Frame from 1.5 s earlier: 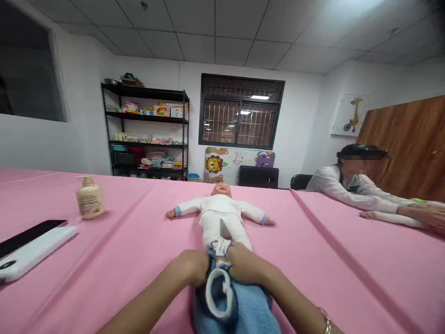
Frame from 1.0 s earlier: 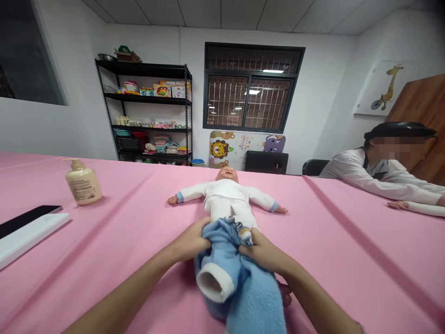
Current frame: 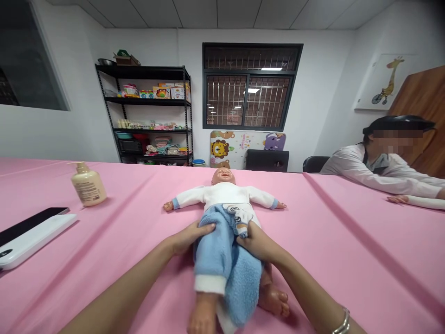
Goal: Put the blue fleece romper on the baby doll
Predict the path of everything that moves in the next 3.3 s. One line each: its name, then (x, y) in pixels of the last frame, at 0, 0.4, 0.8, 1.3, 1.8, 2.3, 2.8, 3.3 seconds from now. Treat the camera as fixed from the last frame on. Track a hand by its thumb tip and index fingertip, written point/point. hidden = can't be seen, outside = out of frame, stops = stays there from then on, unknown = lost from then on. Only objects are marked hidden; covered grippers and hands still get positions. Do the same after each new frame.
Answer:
blue fleece romper: (225, 252) (224, 253) (227, 246) (228, 243) (238, 233) (238, 244) (236, 253) (241, 272)
left hand: (215, 226)/(220, 224) (211, 219)/(214, 213) (208, 213)/(196, 226) (224, 229)/(224, 222) (211, 240)/(215, 221) (242, 217)/(245, 206) (239, 222)/(241, 216) (257, 247)/(262, 250)
right hand: (239, 236)/(232, 225) (240, 242)/(228, 225) (242, 214)/(242, 212) (236, 217)/(231, 216) (270, 196)/(260, 198) (259, 204)/(250, 215) (259, 211)/(251, 213) (251, 206)/(256, 192)

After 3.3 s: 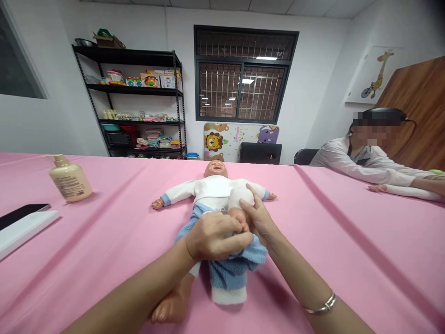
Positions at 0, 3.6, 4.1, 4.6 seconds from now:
blue fleece romper: (228, 263) (227, 226) (228, 231) (227, 238)
baby doll in white top with blue cuffs: (217, 199) (224, 207) (224, 209) (224, 212)
left hand: (245, 239)/(250, 241) (203, 205)/(207, 202) (211, 200)/(212, 196) (201, 192)/(205, 192)
right hand: (241, 199)/(247, 185) (249, 198)/(245, 197) (246, 203)/(243, 200) unknown

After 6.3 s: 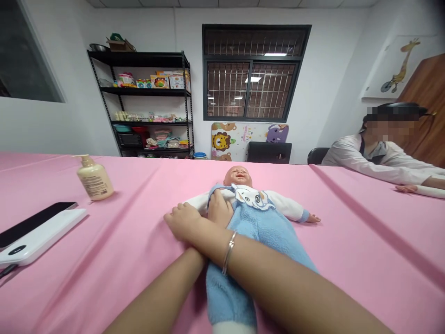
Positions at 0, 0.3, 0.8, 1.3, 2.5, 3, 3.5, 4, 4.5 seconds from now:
blue fleece romper: (254, 232) (253, 236) (253, 243) (244, 243) (256, 245) (258, 246) (259, 246) (252, 242) (249, 237)
right hand: (174, 217)/(171, 217) (192, 177)/(185, 171) (208, 186)/(226, 193) (225, 180)/(226, 174) (232, 175)/(238, 184) (274, 205)/(274, 215) (279, 222)/(271, 220) (274, 202)/(268, 204) (271, 203)/(274, 204)

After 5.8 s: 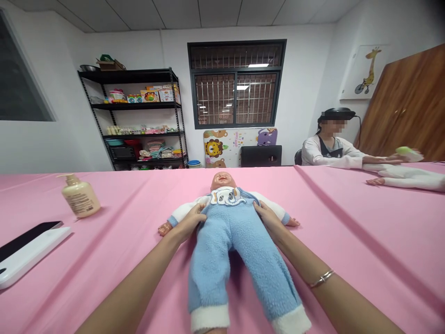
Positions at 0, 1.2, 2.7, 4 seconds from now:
blue fleece romper: (234, 237) (240, 249) (243, 252) (243, 246)
left hand: (207, 221)/(213, 209) (262, 216)/(264, 220) (248, 214)/(259, 196) (247, 203)/(250, 189)

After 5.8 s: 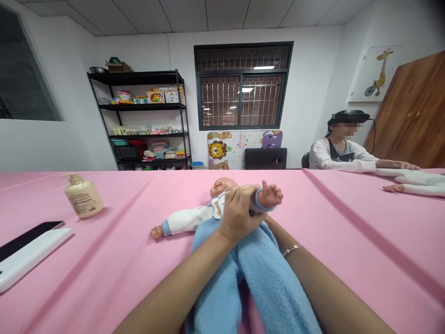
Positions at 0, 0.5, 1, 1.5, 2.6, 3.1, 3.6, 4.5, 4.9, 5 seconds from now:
blue fleece romper: (247, 260) (242, 261) (240, 262) (246, 262) (243, 243) (246, 244) (238, 253) (243, 256) (244, 245) (240, 237)
baby doll in white top with blue cuffs: (229, 223) (237, 224) (234, 224) (238, 226) (240, 216) (240, 217) (236, 220) (238, 223) (234, 219) (234, 219)
left hand: (267, 209)/(261, 189) (219, 204)/(215, 208) (216, 216)/(211, 219) (205, 241)/(205, 239) (219, 222)/(222, 214) (213, 226)/(219, 217) (209, 225)/(208, 225) (215, 225)/(217, 226) (212, 223)/(213, 214) (211, 220)/(212, 212)

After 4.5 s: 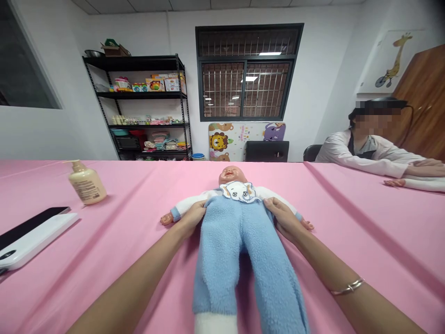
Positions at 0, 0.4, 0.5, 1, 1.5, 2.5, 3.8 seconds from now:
blue fleece romper: (242, 241) (244, 231) (240, 224) (242, 234) stops
left hand: (215, 212)/(218, 214) (213, 210)/(214, 203) (212, 208)/(213, 200) (209, 207)/(211, 202) (199, 201)/(203, 198) (209, 198)/(209, 201) (210, 200)/(211, 204)
right hand: (264, 200)/(269, 208) (257, 202)/(258, 200) (230, 270)/(230, 266) (218, 313)/(225, 331) (254, 200)/(254, 204) (260, 209)/(256, 208) (259, 209)/(254, 209)

